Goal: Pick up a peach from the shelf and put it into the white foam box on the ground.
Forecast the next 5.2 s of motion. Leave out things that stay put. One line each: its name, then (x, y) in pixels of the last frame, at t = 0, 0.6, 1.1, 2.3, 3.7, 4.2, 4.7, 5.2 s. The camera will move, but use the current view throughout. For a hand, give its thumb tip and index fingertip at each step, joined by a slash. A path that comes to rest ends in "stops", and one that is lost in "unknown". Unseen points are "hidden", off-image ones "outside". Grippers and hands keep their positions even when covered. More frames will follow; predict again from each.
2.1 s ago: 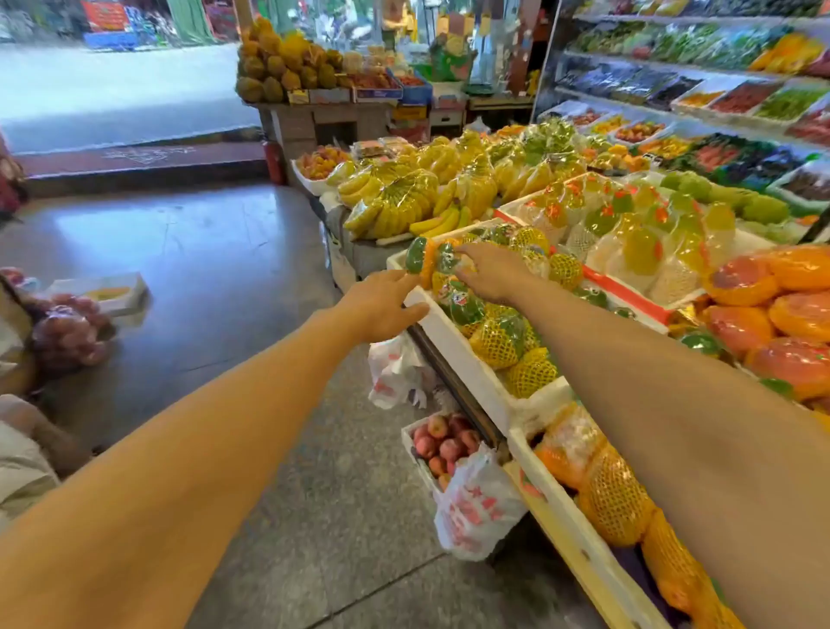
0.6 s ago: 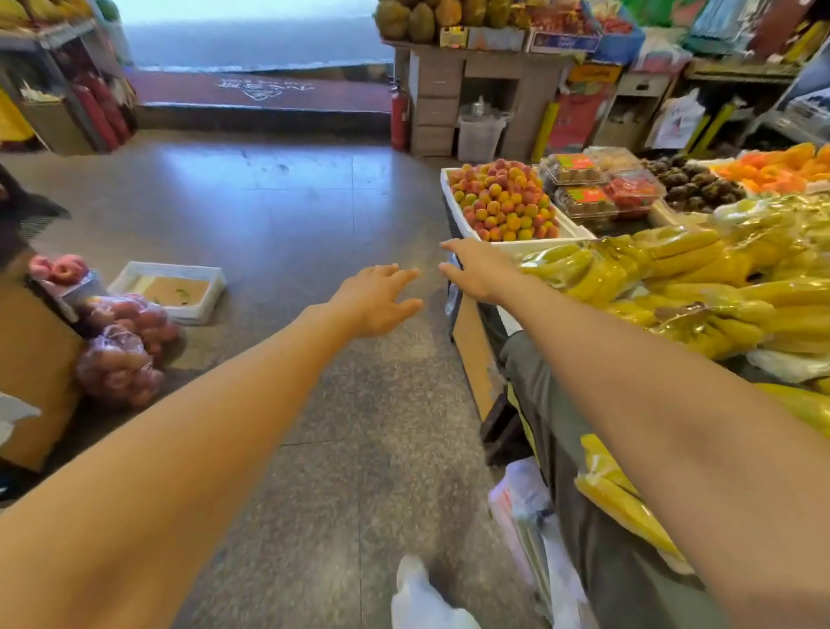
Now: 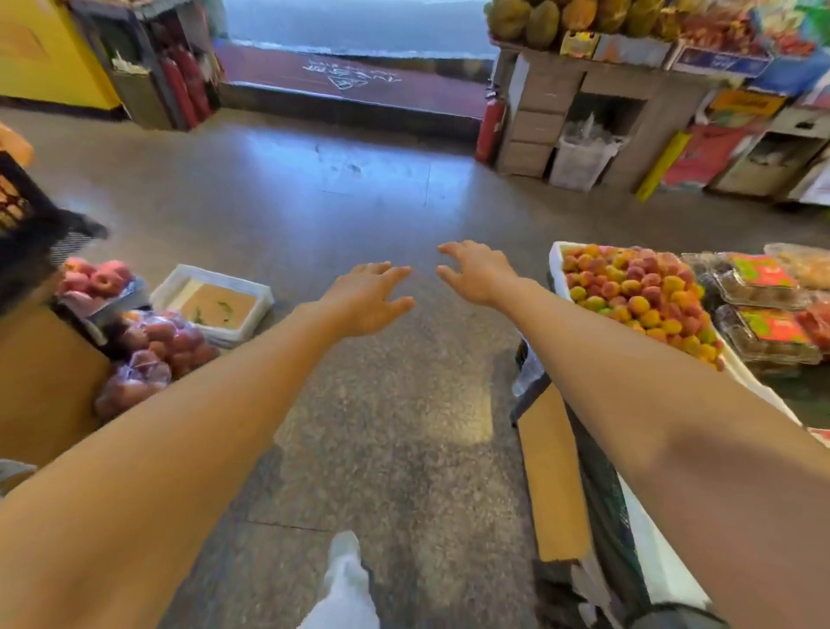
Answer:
left hand: (413, 298)/(407, 262) (284, 149)/(282, 133) (162, 93)/(154, 83) outside outside outside outside outside
right hand: (439, 265)/(442, 246) (303, 135)/(307, 127) (181, 87)/(178, 82) outside outside outside outside outside

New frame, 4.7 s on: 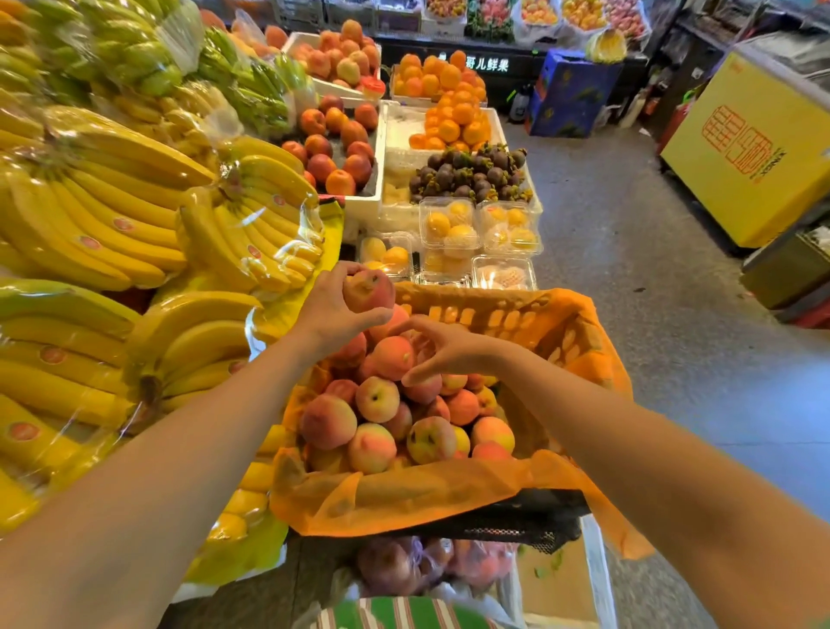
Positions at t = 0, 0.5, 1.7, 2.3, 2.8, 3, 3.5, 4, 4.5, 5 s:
red blemished peach: (368, 291) (374, 300) (448, 325) (460, 344) (516, 373) (605, 406) (829, 549) (695, 594) (570, 584) (563, 584)
red peach: hidden (432, 328) (520, 412) (530, 419) stops
left hand: (393, 311)/(369, 275) (399, 319)/(377, 281) (467, 348)/(455, 305) (480, 370)/(461, 323) (517, 399)/(512, 358) (599, 418)/(598, 397) (685, 548)/(662, 519) (637, 580)/(632, 565) (541, 581)/(533, 556) (545, 578)/(541, 567)
right hand: (400, 378)/(389, 333) (430, 334)/(427, 322) (530, 429)/(515, 396) (489, 374)/(481, 362) (517, 394)/(517, 361) (601, 420)/(610, 403) outside (701, 597)/(708, 590) (563, 584)/(576, 579) (564, 586)/(571, 575)

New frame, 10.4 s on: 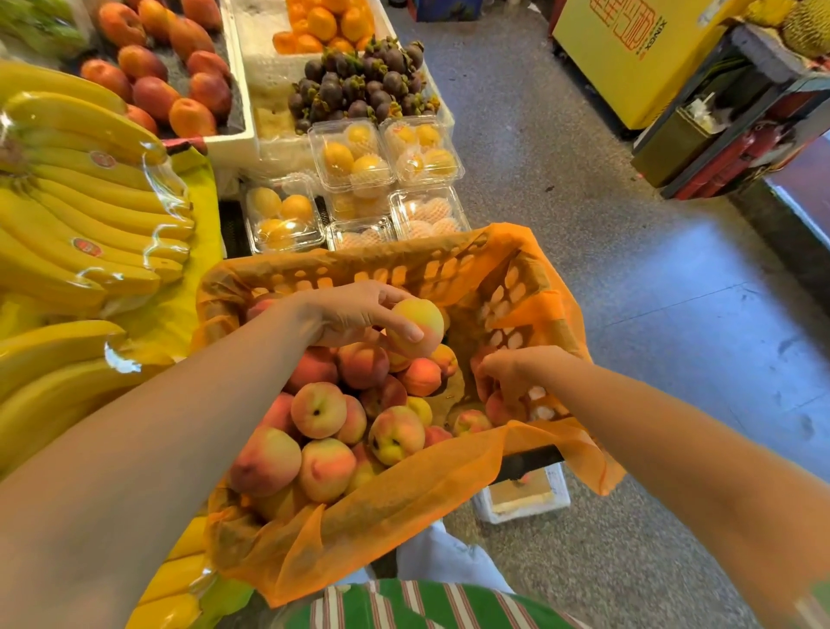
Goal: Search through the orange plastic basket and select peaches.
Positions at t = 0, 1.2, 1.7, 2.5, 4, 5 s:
yellow and pink peach: (415, 326) (502, 389) (513, 414) stops
small yellow peach: hidden (428, 318) (428, 318) (424, 326) (465, 300) (482, 321)
left hand: (420, 343)/(429, 322) (407, 326)/(411, 315) (396, 273)/(399, 257) (382, 277)/(392, 232) (474, 316)/(472, 295) (487, 322)/(470, 304)
right hand: (513, 408)/(487, 400) (511, 391)/(472, 379) (482, 414)/(473, 408) (414, 330)/(428, 312) (480, 314)/(479, 286) (530, 314)/(545, 278)

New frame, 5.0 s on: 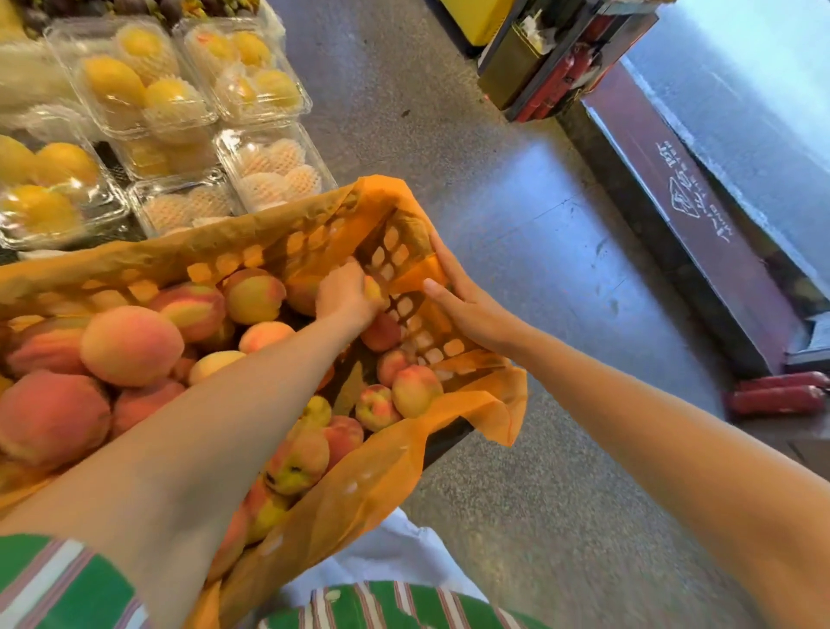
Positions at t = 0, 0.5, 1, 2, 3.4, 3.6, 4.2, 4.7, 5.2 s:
red and yellow peach: (267, 338) (267, 338) (267, 338) (313, 341) (286, 257) (285, 267) (290, 277) (303, 321) (315, 336)
small orange-yellow peach: (330, 341) (330, 341) (330, 341) (356, 345) (313, 339) (332, 335) (377, 308) (405, 354) (407, 347)
left hand: (377, 293)/(354, 273) (366, 292)/(369, 277) (267, 262)/(264, 201) (300, 353)/(312, 324) (293, 229)/(308, 239) (298, 241)/(306, 251) (293, 235)/(319, 281) (331, 316)/(326, 313) (331, 329)/(327, 326)
right hand: (424, 282)/(432, 238) (424, 279)/(425, 238) (336, 356)/(324, 318) (352, 361)/(337, 335) (295, 353)/(318, 312) (316, 331)/(328, 307) (360, 273)/(359, 317) (409, 371)/(378, 348) (412, 350)/(378, 335)

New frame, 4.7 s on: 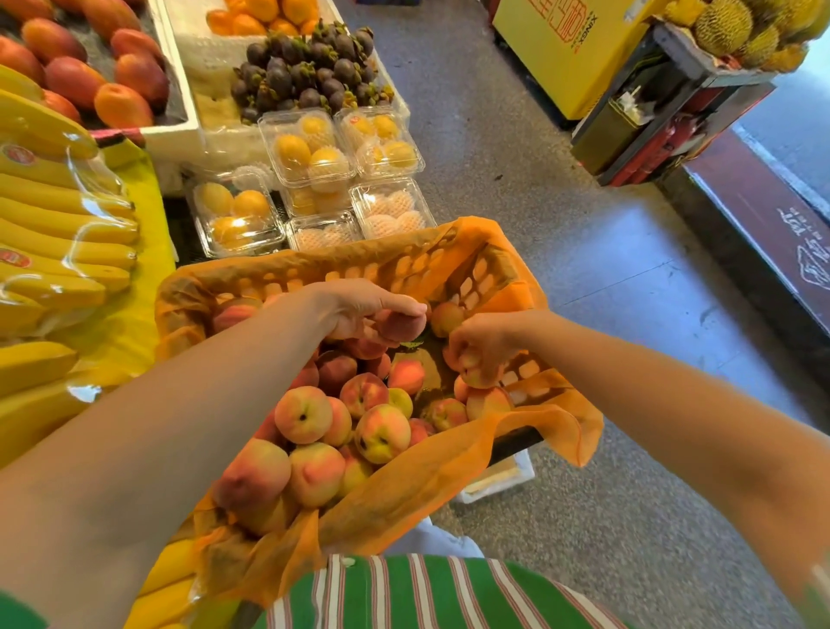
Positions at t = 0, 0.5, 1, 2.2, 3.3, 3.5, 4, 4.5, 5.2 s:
red and yellow peach: (401, 322) (408, 336) (431, 322) (474, 332) hidden hidden hidden (453, 321) (453, 321)
small orange-yellow peach: (480, 367) (482, 364) (447, 373) stops
pale yellow blushed peach: hidden hidden hidden (396, 313) (393, 315) (396, 310) (422, 317) (460, 275) (485, 304)
pink-red peach: hidden hidden hidden (367, 337) (367, 337) (367, 337) (383, 337) (412, 298) (406, 307)
left hand: (425, 318)/(419, 319) (422, 329)/(418, 330) (442, 324)/(441, 313) (467, 340)/(467, 333) (333, 323)/(323, 300) (344, 327)/(337, 299) (381, 346)/(387, 317) (415, 299)/(421, 286) (419, 300)/(423, 287)
right hand: (482, 382)/(456, 360) (487, 366)/(457, 352) (476, 319)/(462, 317) (489, 311)/(499, 258) (396, 341)/(389, 293) (396, 336)/(388, 290) (414, 324)/(428, 297) (469, 251)/(442, 277) (500, 287)/(461, 301)

